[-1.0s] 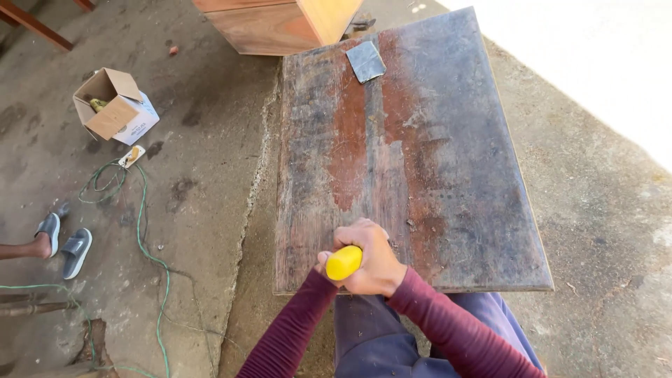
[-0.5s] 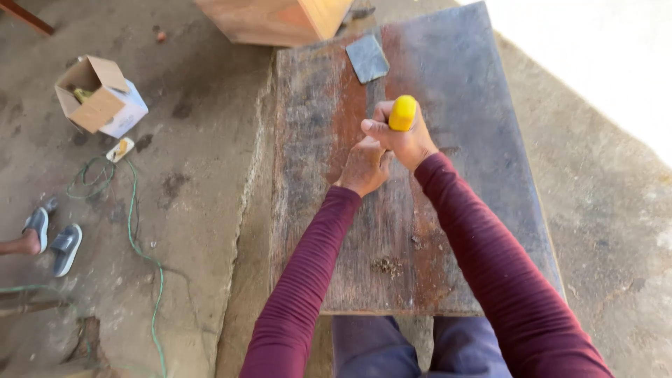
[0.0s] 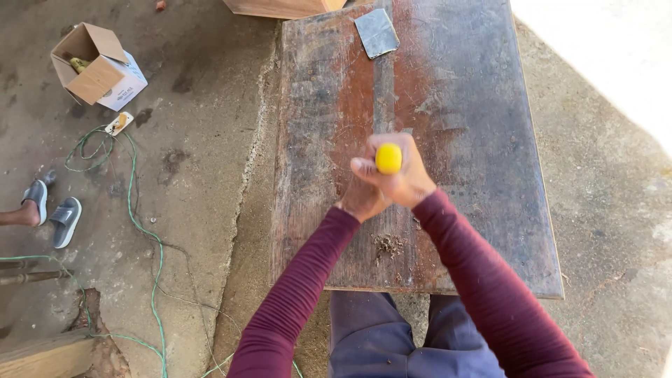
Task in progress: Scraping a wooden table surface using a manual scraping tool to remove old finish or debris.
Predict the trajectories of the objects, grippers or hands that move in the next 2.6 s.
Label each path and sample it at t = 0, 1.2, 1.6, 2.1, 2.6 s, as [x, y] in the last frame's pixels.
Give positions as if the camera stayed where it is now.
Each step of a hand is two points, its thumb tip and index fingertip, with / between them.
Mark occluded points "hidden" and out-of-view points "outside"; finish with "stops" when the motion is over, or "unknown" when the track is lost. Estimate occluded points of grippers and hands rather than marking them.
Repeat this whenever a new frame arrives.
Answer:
yellow-handled scraper: [386, 164] [400, 102] [404, 98] [393, 159] [386, 114]
left hand: [400, 181]/[399, 166] [397, 147]/[395, 142] [401, 134]/[401, 128] [391, 188]/[395, 183] [383, 148]/[384, 143]
right hand: [352, 166]/[375, 170] [365, 109]/[390, 118] [369, 98]/[392, 105] [363, 167]/[378, 165] [352, 119]/[372, 122]

